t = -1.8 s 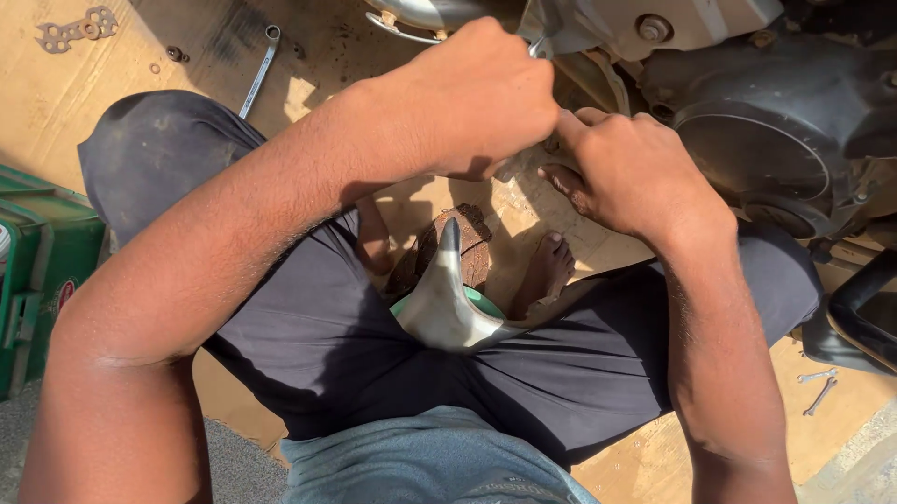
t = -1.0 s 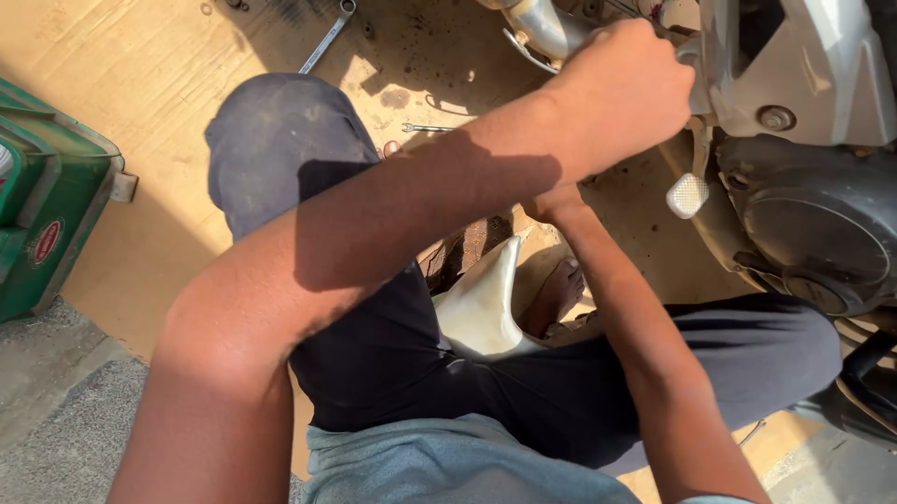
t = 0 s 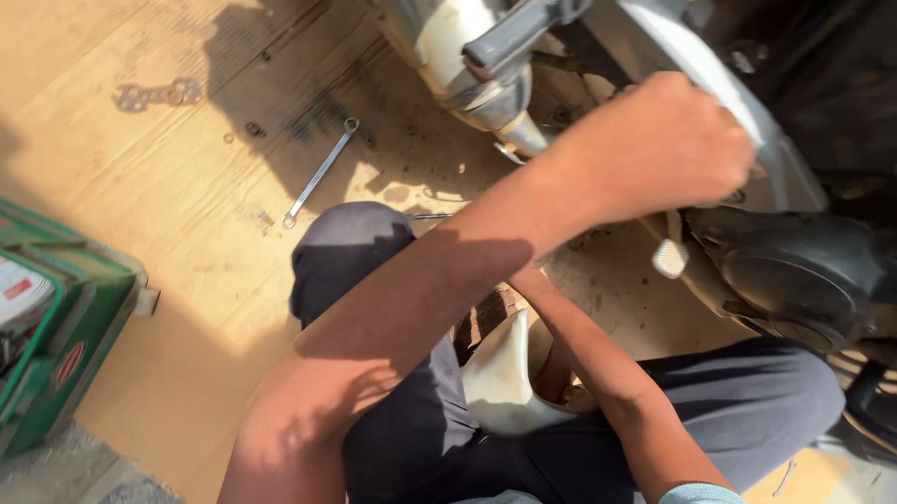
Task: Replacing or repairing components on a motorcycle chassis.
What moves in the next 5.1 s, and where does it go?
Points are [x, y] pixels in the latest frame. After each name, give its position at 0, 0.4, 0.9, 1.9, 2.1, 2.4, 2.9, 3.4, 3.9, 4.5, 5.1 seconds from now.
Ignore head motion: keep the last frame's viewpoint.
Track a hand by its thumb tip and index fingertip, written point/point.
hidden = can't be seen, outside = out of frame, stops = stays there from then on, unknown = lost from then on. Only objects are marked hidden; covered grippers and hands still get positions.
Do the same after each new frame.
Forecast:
small metal screw: hidden hidden [802, 270] outside outside outside outside outside outside outside outside
left hand: [698, 149]/[687, 154] [746, 124]/[772, 125] [821, 285]/[863, 363] [891, 157]/outside outside outside outside outside outside outside outside
right hand: [486, 230]/[486, 228] [549, 283]/[544, 272] [797, 283]/[811, 278] [757, 256]/[755, 231] [760, 256]/[756, 234] [757, 251]/[757, 230] [744, 247]/[736, 231] [735, 252]/[726, 234] [734, 256]/[726, 239] [734, 258]/[725, 240] [746, 262]/[736, 244]

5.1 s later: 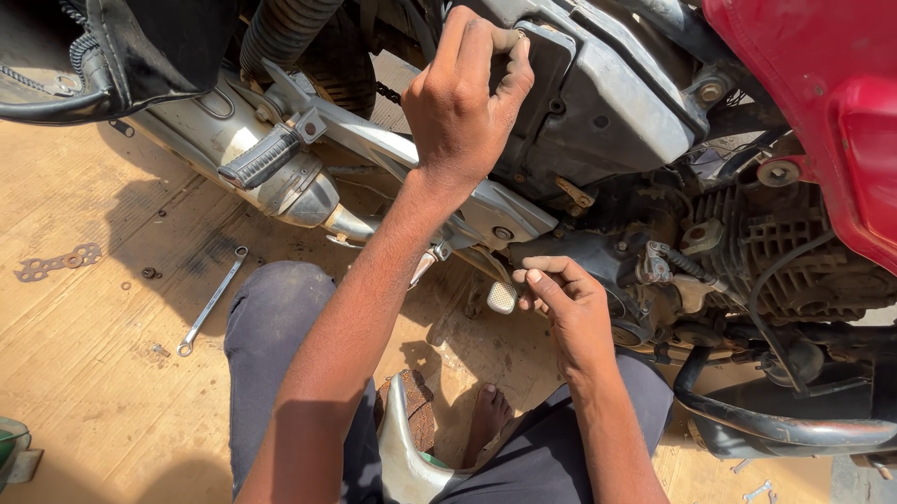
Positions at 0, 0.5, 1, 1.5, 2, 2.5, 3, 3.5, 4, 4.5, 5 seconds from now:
left hand: [528, 44]/[503, 56] [524, 42]/[507, 47] [515, 43]/[504, 47] [522, 25]/[504, 36] [526, 35]/[502, 49] [498, 19]/[481, 24] [523, 33]/[497, 57] [518, 29]/[496, 52] [520, 38]/[494, 37] [519, 42]/[496, 32] [508, 25]/[483, 48]
right hand: [531, 272]/[525, 261] [527, 281]/[521, 271] [526, 236]/[533, 203] [526, 177]/[533, 136] [514, 127]/[528, 80] [524, 129]/[535, 82] [510, 134]/[525, 87] [488, 134]/[505, 104] [482, 130]/[503, 109] [472, 132]/[502, 104] [490, 136]/[498, 96]

